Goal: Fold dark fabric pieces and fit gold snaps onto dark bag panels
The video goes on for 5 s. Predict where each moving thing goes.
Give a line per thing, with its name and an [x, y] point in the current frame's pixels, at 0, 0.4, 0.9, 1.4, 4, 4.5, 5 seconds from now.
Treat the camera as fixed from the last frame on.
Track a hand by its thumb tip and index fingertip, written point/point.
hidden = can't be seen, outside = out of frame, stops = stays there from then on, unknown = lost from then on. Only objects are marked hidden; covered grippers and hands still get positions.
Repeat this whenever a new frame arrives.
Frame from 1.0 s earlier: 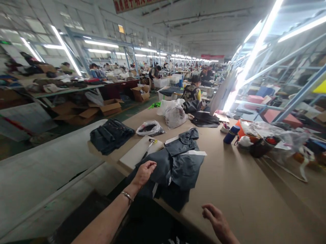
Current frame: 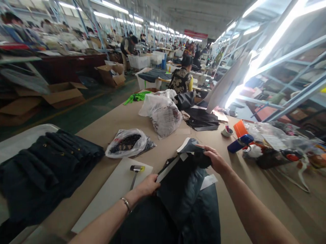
dark fabric bag piece: [182, 184] [193, 224] [191, 223] [182, 186] outside [300, 242] outside
dark fabric bag piece: hidden [183, 167] [183, 167] [183, 167] hidden [182, 189] [182, 184]
left hand: [159, 185]/[162, 183] [175, 207]/[174, 198] [155, 219]/[156, 218] [213, 235]/[208, 221] unknown
right hand: [204, 153]/[198, 152] outside [172, 204]/[172, 207] [222, 205]/[228, 208] outside/[258, 240] [314, 234]/outside outside

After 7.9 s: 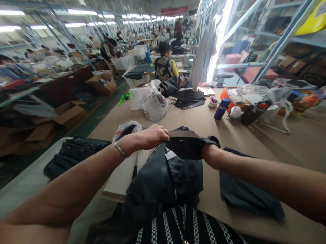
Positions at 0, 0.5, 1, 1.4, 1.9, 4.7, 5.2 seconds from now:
dark fabric bag piece: [187, 147] [189, 148] [211, 156] [248, 181] [248, 181] hidden hidden
dark fabric bag piece: [187, 176] [187, 176] [187, 171] [187, 167] [193, 170] [251, 178] [251, 178]
dark fabric bag piece: hidden hidden hidden [180, 138] [180, 138] [181, 145] [180, 142]
left hand: [164, 144]/[165, 148] [176, 134]/[176, 137] [174, 132]/[174, 131] [176, 153]/[175, 150] [184, 159]/[186, 161] [169, 152]/[167, 153] [171, 150]/[169, 152]

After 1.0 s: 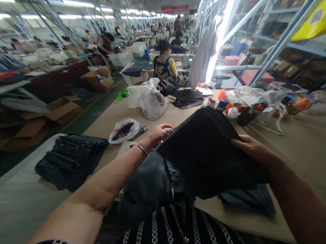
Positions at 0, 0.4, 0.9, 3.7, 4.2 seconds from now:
dark fabric bag piece: [209, 155] [243, 178] [243, 178] hidden hidden
dark fabric bag piece: [185, 168] [185, 165] [190, 167] [246, 176] [246, 176]
dark fabric bag piece: hidden [178, 136] [178, 136] [179, 144] [178, 141]
left hand: [172, 130]/[172, 129] [174, 151]/[173, 148] [182, 157]/[184, 159] [166, 150]/[164, 151] [168, 148]/[167, 151]
right hand: [227, 143]/[224, 143] [264, 179]/[264, 177] [194, 146]/[192, 154] [269, 176]/[270, 173] [164, 152]/[166, 150]

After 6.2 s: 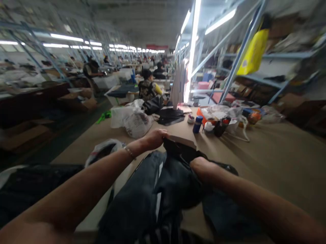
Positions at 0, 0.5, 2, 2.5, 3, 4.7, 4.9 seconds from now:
dark fabric bag piece: [184, 173] [181, 164] [222, 186] [222, 186] [222, 186] hidden hidden
dark fabric bag piece: hidden hidden [159, 165] [160, 178] [163, 197] hidden hidden
right hand: [187, 166]/[189, 168] [200, 158]/[198, 157] [163, 179]/[162, 175] unknown

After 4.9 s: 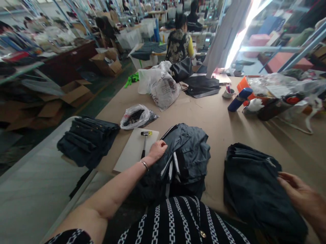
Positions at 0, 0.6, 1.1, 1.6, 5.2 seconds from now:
dark fabric bag piece: [155, 173] [157, 167] [164, 157] [198, 161] [274, 192]
left hand: [165, 147]/[166, 147] [166, 140]/[163, 141] [166, 141]/[163, 143] [170, 144]/[170, 146] [236, 136]/[234, 134]

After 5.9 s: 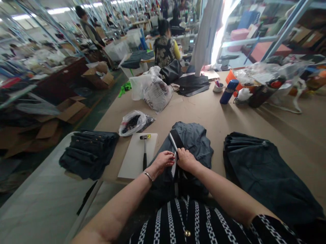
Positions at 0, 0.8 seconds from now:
dark fabric bag piece: [191, 146] [197, 151]
left hand: [175, 156]/[174, 155] [197, 153]/[199, 148]
right hand: [177, 160]/[177, 154] [202, 151]/[202, 148]

